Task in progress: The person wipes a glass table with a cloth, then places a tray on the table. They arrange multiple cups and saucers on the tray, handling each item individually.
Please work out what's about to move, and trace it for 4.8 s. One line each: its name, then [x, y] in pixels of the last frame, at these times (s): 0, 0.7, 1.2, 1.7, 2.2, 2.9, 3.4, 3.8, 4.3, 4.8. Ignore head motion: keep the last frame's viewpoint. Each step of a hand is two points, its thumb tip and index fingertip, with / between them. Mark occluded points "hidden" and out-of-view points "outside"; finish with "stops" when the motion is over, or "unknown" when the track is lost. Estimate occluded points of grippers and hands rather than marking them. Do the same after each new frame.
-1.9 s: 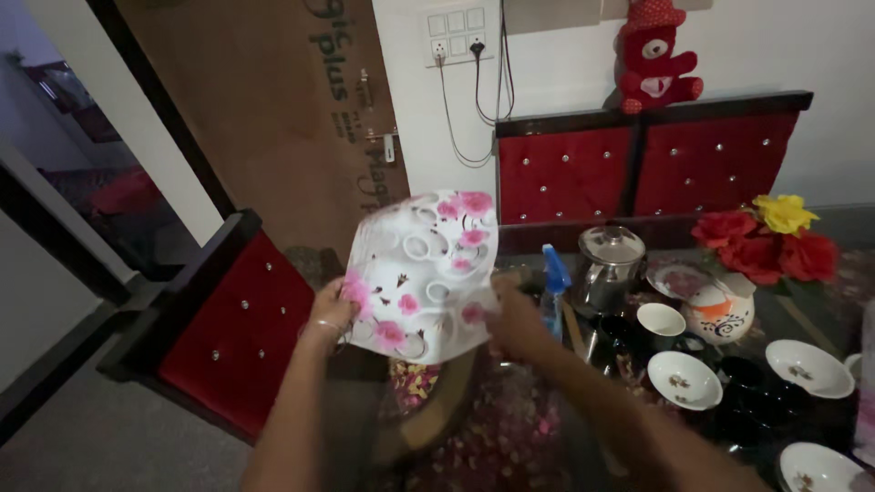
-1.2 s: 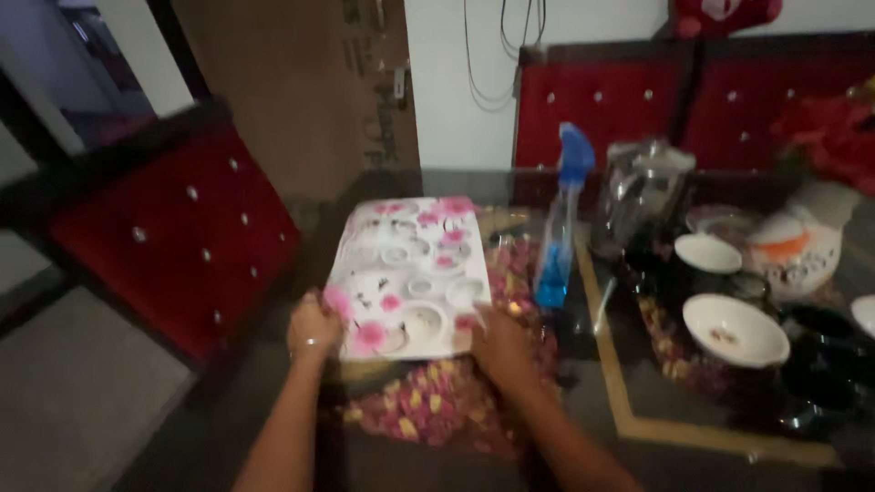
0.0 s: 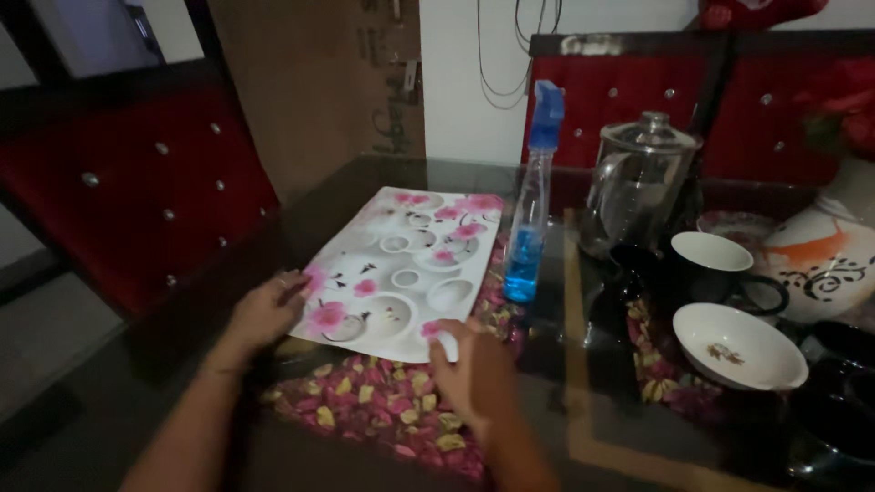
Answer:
white placemat with pink flowers: [405, 268] [397, 283] [414, 274] [429, 288] [385, 299] [424, 294] [427, 293] [437, 271] stops
blue spray bottle: [533, 202] [533, 202] [533, 202] [553, 202] [351, 234] [105, 283] [106, 291] [184, 298] stops
left hand: [304, 295]/[302, 276] [303, 311]/[302, 293] [328, 305]/[329, 288] [335, 318]/[348, 303] [415, 312]/[374, 257] [189, 318]/[141, 294] [176, 346]/[157, 288] [189, 308]/[57, 281] [618, 235]/[586, 203] outside
right hand: [433, 343]/[437, 326] [434, 363]/[459, 330] [520, 292]/[602, 275] [519, 284]/[578, 267] [403, 329]/[426, 292] [384, 373]/[412, 314] [381, 368]/[409, 313] [421, 334]/[434, 304] [764, 292]/[770, 274] outside

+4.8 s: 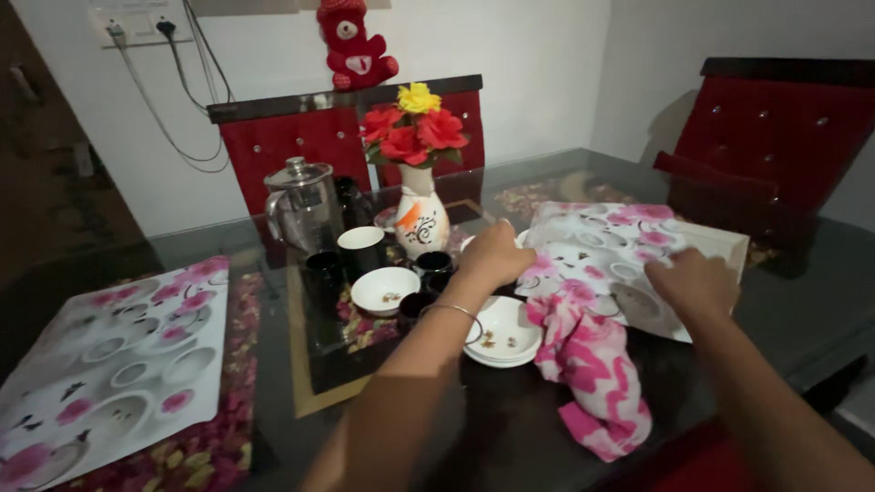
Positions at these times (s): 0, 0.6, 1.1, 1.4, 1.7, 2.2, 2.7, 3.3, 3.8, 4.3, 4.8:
white placemat with pink flowers: [602, 260] [643, 271] [621, 241] [582, 234] [585, 232] [578, 227] [329, 239] stops
white rectangular tray: [711, 249] [711, 249] [711, 249] [721, 265] [716, 268] [778, 267] [831, 196] [207, 54] outside [46, 328] [49, 348]
left hand: [529, 254]/[509, 237] [571, 285]/[542, 269] [541, 265]/[530, 238] [530, 254]/[510, 226] [553, 266]/[539, 240] [576, 268]/[557, 254] [524, 197]/[535, 218] [163, 98]/[210, 84] outside outside outside
right hand: [652, 271]/[673, 262] [708, 335]/[762, 319] [702, 274]/[722, 264] [651, 313]/[668, 309] [659, 325]/[658, 320] [725, 303]/[719, 274] [732, 201]/[705, 187] [258, 165]/[233, 137] [132, 270]/[146, 214] [171, 342]/[176, 317] [174, 358]/[188, 355]

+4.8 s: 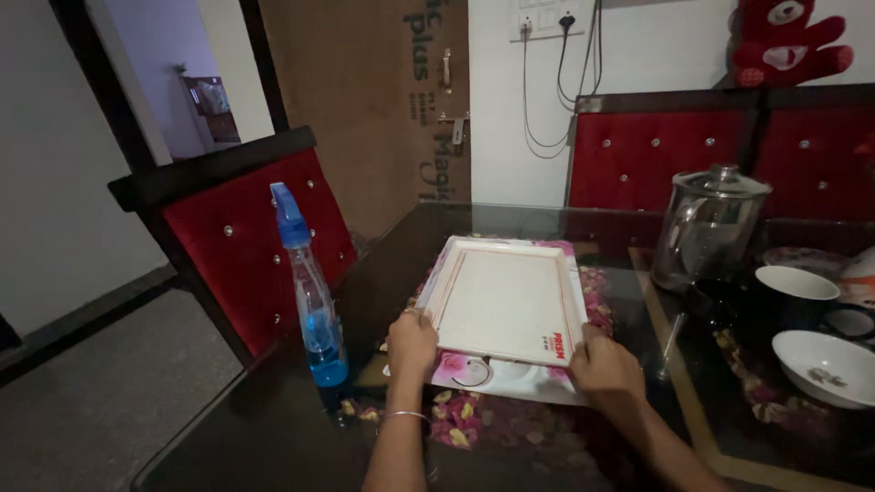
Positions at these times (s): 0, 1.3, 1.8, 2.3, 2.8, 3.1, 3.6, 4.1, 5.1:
white saucer with floral print: [827, 369] [827, 369] [827, 369] [827, 369] [827, 369] [827, 369] [816, 367] [786, 389] [814, 423]
small black teacup: outside outside outside outside outside outside outside outside [830, 409]
left hand: [426, 316]/[426, 313] [419, 335]/[409, 339] [414, 331]/[403, 339] [412, 333]/[401, 337] [511, 328]/[508, 310] [686, 334]/[692, 317] outside/[845, 385] [822, 443]/[781, 406] [864, 484]/[755, 337]
right hand: [579, 348]/[583, 348] [569, 352]/[574, 327] [564, 369]/[569, 336] [560, 371]/[562, 346] [701, 352]/[701, 328] outside outside outside outside

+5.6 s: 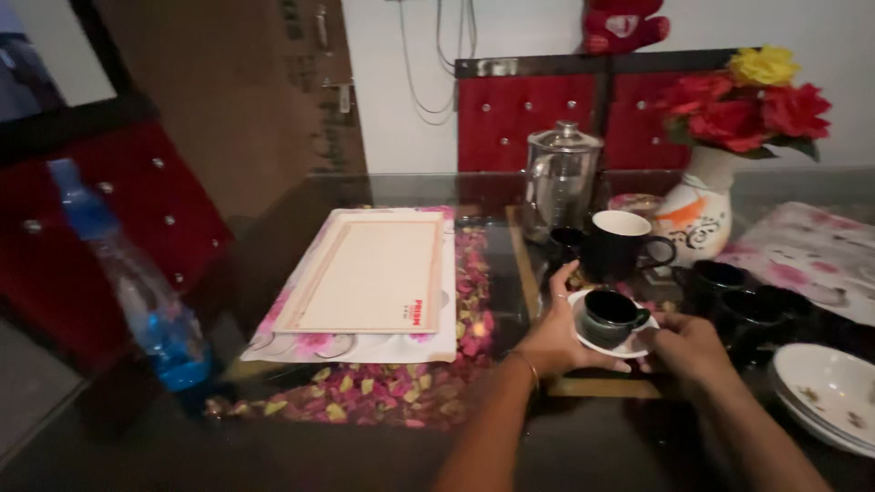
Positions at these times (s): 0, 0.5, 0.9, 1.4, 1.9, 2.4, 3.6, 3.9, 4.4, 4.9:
white saucer with floral print: [612, 329] [451, 291] [350, 292] [300, 305] [297, 309] stops
small black teacup: [607, 317] [448, 280] [346, 277] [296, 292] [290, 296] stops
white saucer with floral print: [830, 392] [830, 392] [830, 392] [830, 392] [830, 392] [830, 392] [830, 392] [830, 392] outside outside
left hand: [624, 369]/[570, 262] [443, 327]/[406, 231] [268, 277]/[287, 268] [238, 267]/[287, 276] [245, 266]/[283, 270] [252, 264]/[270, 270] [601, 287]/[609, 282] [612, 296]/[618, 292] [614, 306]/[621, 300] [616, 304]/[623, 299]
right hand: [644, 335]/[635, 325] [493, 288]/[486, 284] [384, 285]/[380, 291] [334, 296]/[346, 290] [326, 301]/[339, 301] [342, 296]/[344, 302] [677, 302]/[683, 284] [723, 301]/[746, 284] [789, 364]/[797, 347] [805, 368]/[823, 346]

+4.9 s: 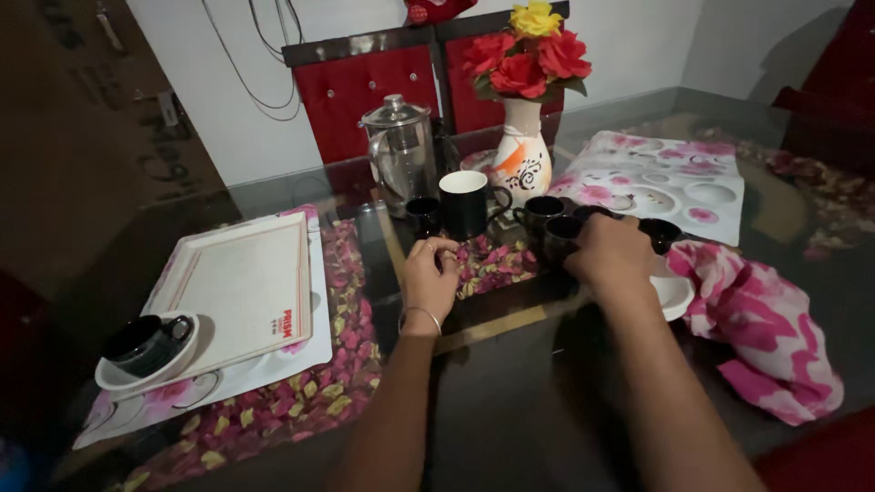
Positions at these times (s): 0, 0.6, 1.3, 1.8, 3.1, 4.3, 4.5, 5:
white saucer with floral print: [663, 292] [641, 282] [487, 225] [458, 249] [472, 269] [251, 307] [248, 311] [245, 312]
small black teacup: [562, 239] [562, 239] [562, 239] [550, 232] [466, 258] [256, 289] [252, 294] [243, 297]
left hand: [447, 253]/[452, 247] [451, 255]/[455, 249] [455, 235]/[473, 235] [434, 248]/[445, 242] [436, 253]/[449, 267] [184, 302]/[200, 292] [172, 307]/[187, 294] [186, 304]/[197, 295]
right hand: [578, 262]/[587, 242] [594, 248]/[599, 230] [470, 270]/[468, 254] [536, 247]/[556, 225] [464, 287]/[478, 240] [253, 334]/[272, 247] [250, 338]/[269, 253] [249, 348]/[249, 255]

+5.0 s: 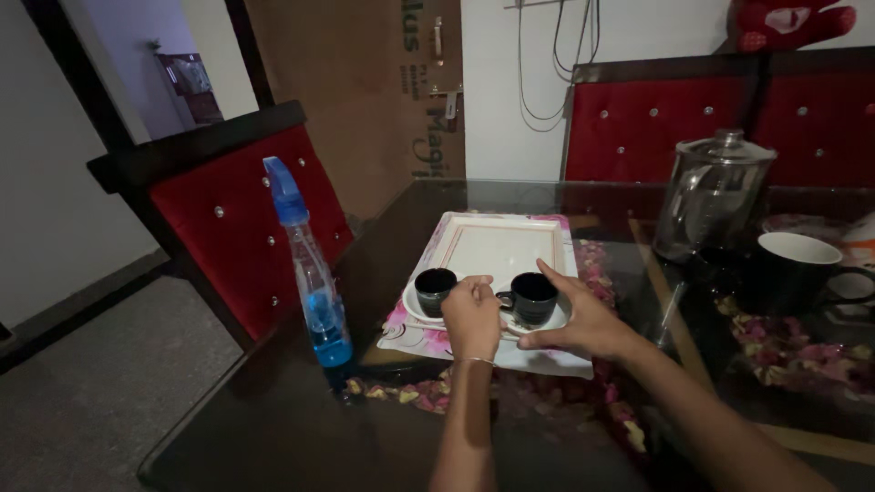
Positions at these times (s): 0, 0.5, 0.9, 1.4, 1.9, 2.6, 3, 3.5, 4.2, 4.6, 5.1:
white saucer with floral print: outside outside outside outside outside [806, 347] [744, 330] [760, 354] [746, 355] [748, 357] [756, 355]
small black teacup: outside outside outside outside outside outside outside outside [756, 341] stops
left hand: [485, 285]/[490, 280] [516, 274]/[516, 271] [674, 328]/[669, 325] outside outside [748, 326]/[752, 340] [704, 314]/[712, 311] [722, 320]/[728, 334] [694, 322]/[703, 332] [693, 319]/[704, 341] [693, 321]/[707, 333]
right hand: [525, 349]/[541, 260] [615, 334]/[629, 285] [846, 368]/[863, 348] outside outside [820, 369]/[822, 342] outside outside [778, 371]/[783, 358] [774, 381]/[777, 355] [753, 405]/[766, 285]

